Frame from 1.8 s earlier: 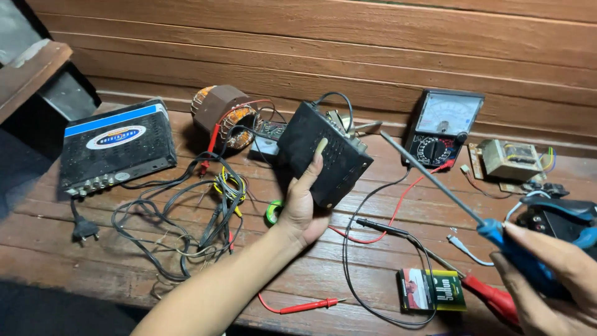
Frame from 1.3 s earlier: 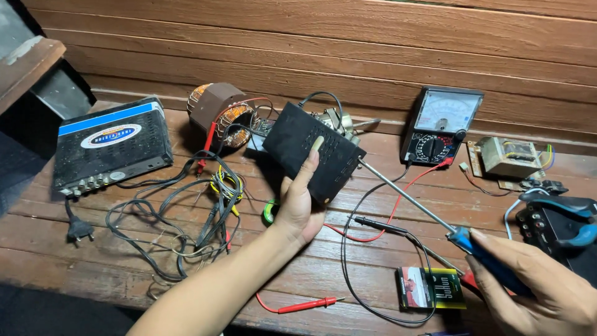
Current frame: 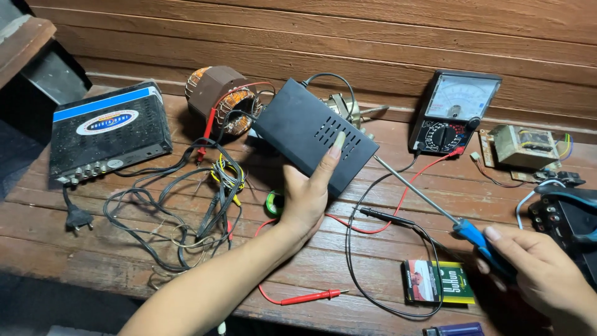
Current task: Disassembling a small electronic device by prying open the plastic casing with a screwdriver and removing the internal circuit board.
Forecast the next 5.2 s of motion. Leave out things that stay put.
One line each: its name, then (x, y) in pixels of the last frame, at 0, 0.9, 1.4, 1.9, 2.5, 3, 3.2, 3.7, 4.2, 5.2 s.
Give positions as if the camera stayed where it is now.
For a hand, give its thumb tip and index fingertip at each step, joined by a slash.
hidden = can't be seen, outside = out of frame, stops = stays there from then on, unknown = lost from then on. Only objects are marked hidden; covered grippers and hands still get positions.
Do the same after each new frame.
black set-top box with circuit boards: (315, 138) (314, 136) (317, 139) (316, 137) (319, 139) (318, 139) (321, 140) (328, 141) (325, 141) (364, 160)
black vented casing cover: (316, 135) (315, 134) (318, 136) (318, 134) (320, 137) (319, 137) (322, 137) (329, 139) (327, 139) (365, 157)
long blue-handled screwdriver: (457, 224) (459, 210) (466, 199) (459, 202) (459, 207) (461, 205) (464, 207) (463, 199) (468, 196) (460, 201)
left hand: (339, 149)/(335, 133) (335, 147)/(332, 134) (334, 149)/(329, 131) (331, 148)/(328, 132) (337, 150)/(329, 133) (338, 151)/(335, 134) (340, 153)/(338, 136) (347, 155)/(336, 137) (335, 154)/(322, 137) (380, 198)/(385, 180)
right hand: (486, 230)/(469, 258) (465, 222)/(474, 204) (479, 201)/(486, 207) (467, 203)/(481, 216) (463, 212)/(487, 210) (459, 210)/(481, 204) (451, 215)/(480, 188) (445, 212)/(465, 199) (457, 211)/(467, 192) (466, 201)/(469, 184)

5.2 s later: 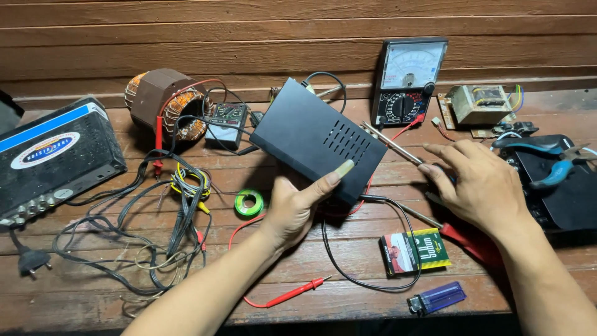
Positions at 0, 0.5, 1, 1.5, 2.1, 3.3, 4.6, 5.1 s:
black set-top box with circuit boards: (318, 143) (323, 147) (337, 155) (338, 199) (338, 199) (343, 163) (345, 168) (356, 147)
black vented casing cover: (319, 139) (325, 143) (342, 152) (348, 196) (342, 196) hidden hidden hidden
long blue-handled screwdriver: (422, 166) (423, 167) (365, 133) stops
left hand: (339, 178)/(344, 159) (348, 188)/(348, 177) (348, 197)/(349, 215) (366, 244)/(346, 162) (357, 233)/(326, 154) (333, 179)/(264, 126) (321, 171)/(285, 148) (342, 184)/(317, 157)
right hand: (427, 165)/(428, 148) (425, 174)/(435, 141) (357, 205)/(369, 129) (359, 235)/(358, 155) (361, 235)/(357, 152) (401, 187)/(396, 139) (405, 178)/(380, 146) (396, 166)/(396, 132)

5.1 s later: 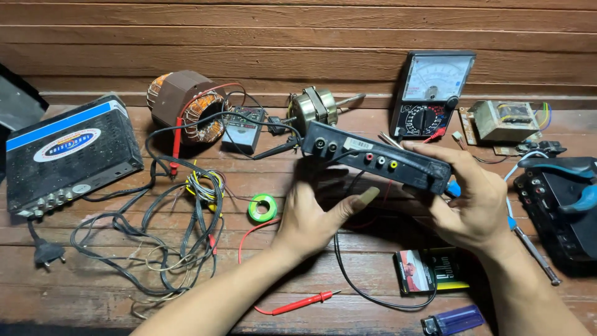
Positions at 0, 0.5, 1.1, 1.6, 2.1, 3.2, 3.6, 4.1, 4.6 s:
black set-top box with circuit boards: (376, 161) (343, 178) (338, 176) (325, 174) (332, 177) (330, 174) (333, 175) (370, 176) (372, 180)
black vented casing cover: hidden (342, 160) (337, 160) (329, 157) (330, 161) (327, 159) (339, 169) (389, 170) (399, 162)
left hand: (361, 198)/(334, 167) (338, 187)/(326, 157) (328, 181)/(338, 161) (317, 177)/(323, 154) (349, 196)/(360, 177) (356, 192)/(372, 174) (387, 212)/(306, 144) (373, 216)/(336, 133) (372, 218)/(361, 134)
right hand: (417, 183)/(419, 148) (384, 213)/(388, 171) (382, 208)/(384, 170) (397, 210)/(400, 161) (398, 201)/(388, 165) (401, 193)/(390, 166) (428, 180)/(432, 152) (416, 211)/(415, 179) (416, 227)/(418, 189)

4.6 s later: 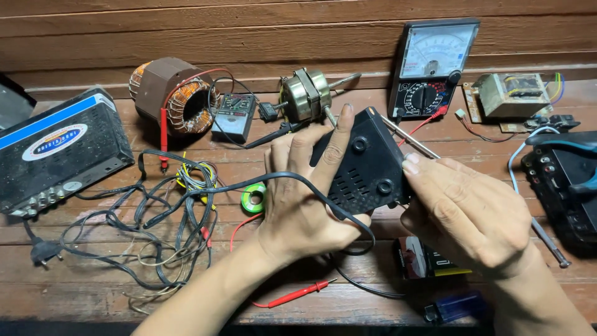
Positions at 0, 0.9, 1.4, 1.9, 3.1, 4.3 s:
black set-top box with circuit boards: (362, 166) (287, 152) (312, 170) (334, 190) (344, 208) (326, 139)
black vented casing cover: (390, 145) (390, 180) (451, 140) (449, 149) (439, 145) (414, 162)
left hand: (364, 205)/(347, 115) (291, 192)/(297, 176) (266, 140)/(292, 122) (302, 145)/(332, 144) (302, 146)/(346, 150) (259, 138)/(262, 122)
right hand: (408, 215)/(411, 174) (456, 134)/(445, 123) (529, 108)/(526, 95) (515, 128)/(514, 115) (396, 171)/(380, 151) (371, 220)/(390, 202)

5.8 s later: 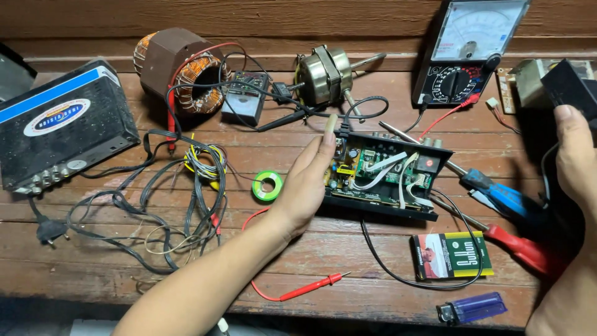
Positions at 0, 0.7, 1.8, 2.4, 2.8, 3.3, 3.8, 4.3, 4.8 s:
black set-top box with circuit boards: (384, 175) (386, 173) (382, 169) (379, 169) (380, 167) (394, 166) (397, 165) stops
black vented casing cover: (571, 89) hidden (595, 88) stops
left hand: (329, 135)/(337, 118) (324, 133)/(332, 122) (313, 142)/(314, 125) (309, 151)/(308, 130) (311, 147)/(311, 126) (321, 132)/(331, 111) (324, 138)/(339, 128) (326, 139)/(341, 134) (330, 144)/(339, 123)

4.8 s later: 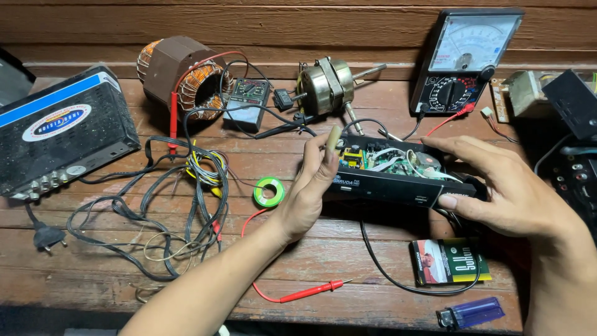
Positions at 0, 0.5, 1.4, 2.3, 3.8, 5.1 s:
black set-top box with circuit boards: (396, 173) (392, 171) (384, 173) (387, 173) (383, 172) (382, 171)
left hand: (330, 152)/(338, 131) (323, 144)/(330, 130) (317, 143)/(329, 122) (327, 145)/(337, 128) (323, 144)/(334, 126) (307, 140)/(328, 133)
right hand: (444, 198)/(426, 142) (447, 216)/(433, 130) (447, 218)/(433, 133) (442, 221)/(432, 138) (441, 222)/(431, 139) (443, 212)/(432, 143)

